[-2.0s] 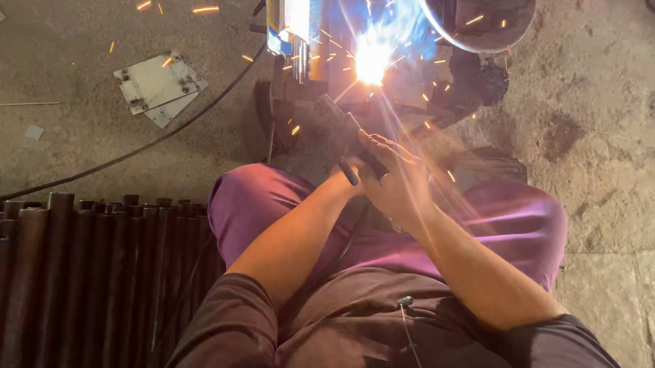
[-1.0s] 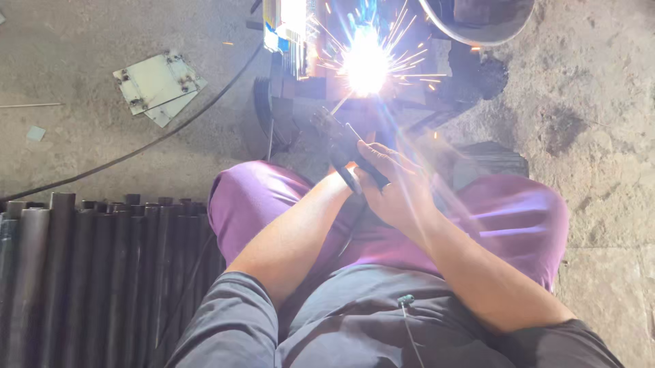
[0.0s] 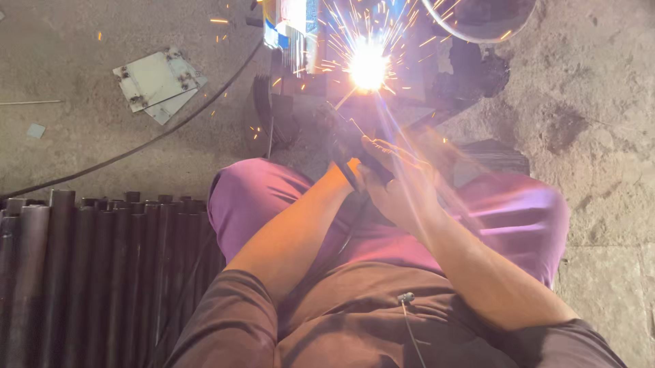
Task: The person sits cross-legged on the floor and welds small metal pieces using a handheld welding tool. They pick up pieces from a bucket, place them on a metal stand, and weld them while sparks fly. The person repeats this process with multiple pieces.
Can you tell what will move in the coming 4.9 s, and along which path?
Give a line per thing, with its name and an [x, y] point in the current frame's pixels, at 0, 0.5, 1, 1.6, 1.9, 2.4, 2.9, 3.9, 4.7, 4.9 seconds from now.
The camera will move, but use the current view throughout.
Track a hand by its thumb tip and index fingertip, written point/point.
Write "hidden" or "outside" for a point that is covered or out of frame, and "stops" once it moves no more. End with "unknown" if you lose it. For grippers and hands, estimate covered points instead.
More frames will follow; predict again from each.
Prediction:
welding electrode holder with rod: [353, 143] [354, 141] [371, 131] [502, 142] [480, 141] [480, 142] [481, 139] [475, 142] stops
left hand: [398, 160]/[395, 117] [400, 163]/[395, 113] [391, 168]/[377, 118] [374, 174]/[357, 126] [370, 169]/[350, 122] [365, 170]/[351, 128] [364, 169]/[347, 127] [362, 168]/[346, 127] [361, 168]/[345, 126] [362, 155]/[343, 128]
right hand: [364, 171]/[367, 141] [363, 167]/[367, 138] [375, 155]/[388, 126] [474, 153]/[511, 122] [447, 156]/[493, 122] [452, 158]/[481, 129] [456, 157]/[479, 127] [451, 159]/[473, 131] stops

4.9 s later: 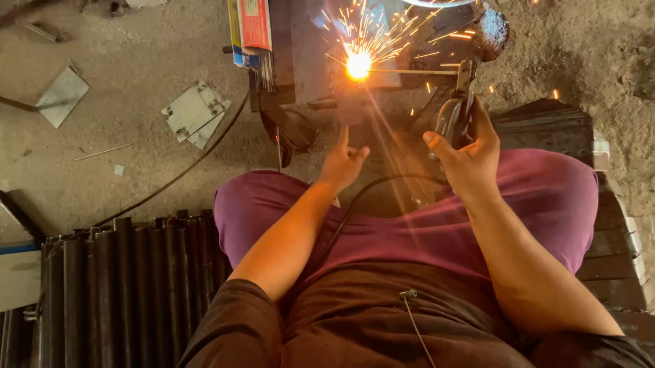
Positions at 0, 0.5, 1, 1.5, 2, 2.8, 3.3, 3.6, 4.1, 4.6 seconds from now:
welding electrode holder with rod: [457, 112] [480, 108] [470, 79] [443, 64] stops
curved steel plate with welded tab: [345, 49] [333, 51] [335, 63] [349, 67] [350, 65] [354, 65] stops
left hand: [365, 149]/[346, 125] [331, 125]/[358, 126] [285, 112]/[304, 129] [279, 106]/[288, 116] [284, 119]/[287, 118] [288, 118]/[291, 116] [280, 121]/[277, 122] [284, 114]/[289, 112] [286, 116]/[289, 112] [285, 120]/[285, 117]
right hand: [431, 136]/[452, 104] [495, 105]/[475, 111] [450, 109]/[463, 83] [421, 101]/[453, 55] [425, 102]/[447, 59] [422, 96]/[444, 59] [427, 97]/[441, 65] [424, 95]/[441, 60] stops

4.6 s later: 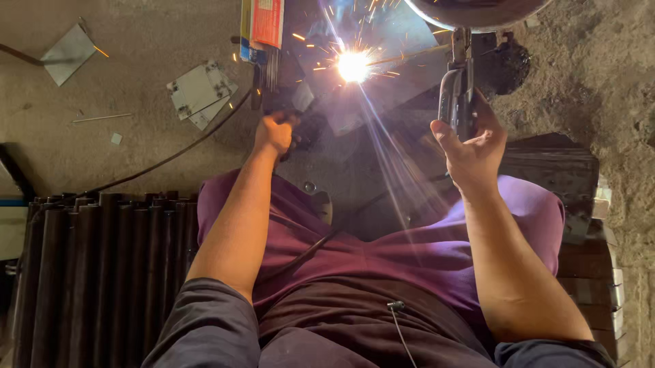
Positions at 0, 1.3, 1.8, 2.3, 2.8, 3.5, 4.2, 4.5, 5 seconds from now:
curved steel plate with welded tab: [372, 78] [383, 78] [387, 74] [424, 79] [534, 147] outside [648, 251] [634, 244] outside
left hand: [294, 121]/[294, 117] [298, 105]/[301, 113] [312, 105]/[313, 112] [340, 90]/[347, 96] [371, 36]/[382, 62] [351, 71]/[361, 94] [310, 105]/[321, 120] [305, 110]/[317, 123] [320, 105]/[327, 117]
right hand: [433, 123]/[456, 88] [569, 244]/[551, 245] [604, 210]/[625, 208] [586, 179]/[595, 166] [540, 153]/[489, 158] outside [531, 216]/[517, 204] [520, 201]/[507, 196] [568, 213]/[556, 210]

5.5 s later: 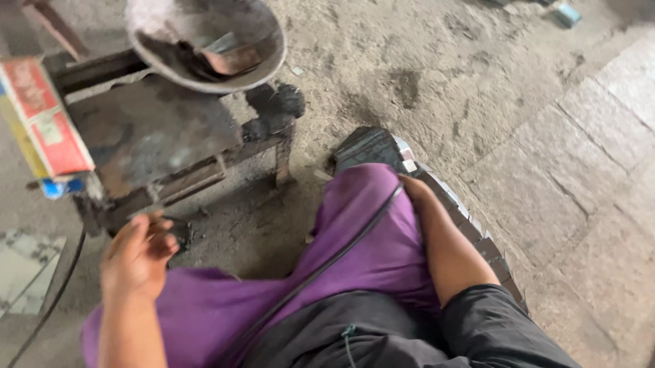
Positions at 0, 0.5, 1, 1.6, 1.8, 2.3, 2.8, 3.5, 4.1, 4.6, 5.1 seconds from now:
welding electrode holder with rod: hidden [524, 148] [509, 148] [506, 137] [503, 140] [490, 142] [485, 149] [484, 133] [458, 174] [460, 190] [447, 191]
left hand: [139, 221]/[154, 216] [234, 162]/[247, 165] [238, 153]/[249, 158] [235, 145]/[247, 151] [237, 149]/[249, 156] [248, 163]/[256, 169] [255, 174]/[262, 178] [252, 188]/[259, 190] [245, 214]/[248, 216] [233, 218]/[238, 218] [217, 220]/[221, 219]
right hand: [395, 174]/[388, 182] [528, 145]/[523, 139] [521, 144]/[517, 138] [520, 138]/[514, 131] [519, 142]/[513, 134] [506, 148]/[499, 140] [501, 152]/[492, 145] [492, 143]/[488, 137] [473, 164]/[466, 164] [475, 178]/[468, 178] [452, 182]/[444, 190]

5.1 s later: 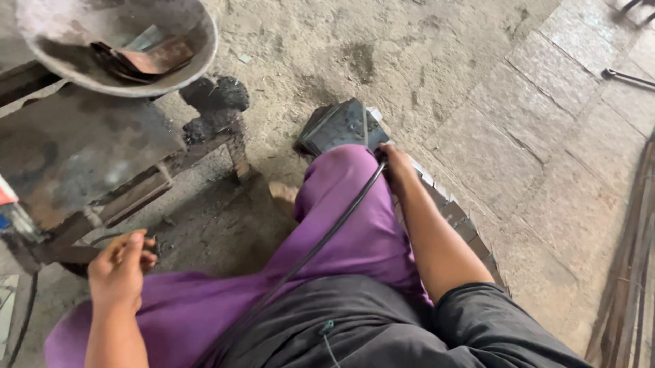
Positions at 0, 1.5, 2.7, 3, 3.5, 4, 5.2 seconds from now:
plain curved steel plate: hidden [78, 339] outside outside [87, 227] [97, 203] [58, 233]
rusty bent metal strip: [160, 56] [160, 56] [160, 56] [160, 56] [160, 56] [159, 77] [169, 153]
left hand: [138, 237]/[143, 234] [101, 345]/[104, 355] outside outside [67, 289]/[82, 256] [133, 258]/[105, 233] [156, 254]/[154, 241]
right hand: [383, 146]/[377, 154] [237, 206]/[228, 191] [253, 225]/[244, 212] [233, 232]/[223, 215] [249, 184]/[237, 171] [155, 93]/[146, 81] [168, 204]/[172, 162]

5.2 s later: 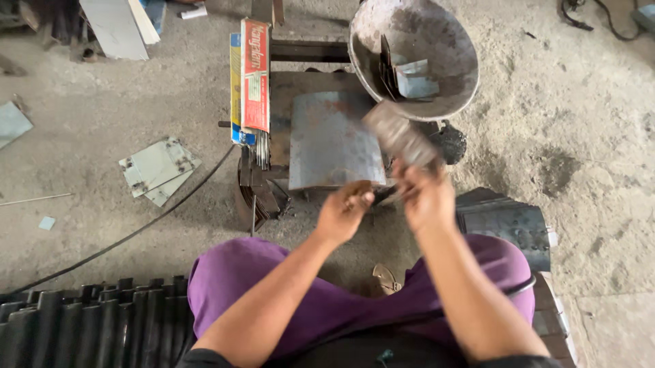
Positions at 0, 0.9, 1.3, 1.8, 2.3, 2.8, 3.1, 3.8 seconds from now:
welding electrode holder with rod: hidden hidden hidden hidden [560, 173] [461, 183] [438, 189] [424, 198]
rusty bent metal strip: [401, 136] [338, 166] [334, 164] [339, 167] [336, 169] stops
left hand: [371, 198]/[371, 189] [335, 193]/[337, 187] [331, 192]/[332, 184] [334, 192]/[335, 186] stops
right hand: [409, 174]/[427, 148] [537, 272]/[549, 270] [518, 273]/[509, 276] [624, 190]/[628, 185] [552, 160]/[583, 152] [432, 197]/[458, 169] [415, 205]/[439, 183] [401, 211]/[432, 181]

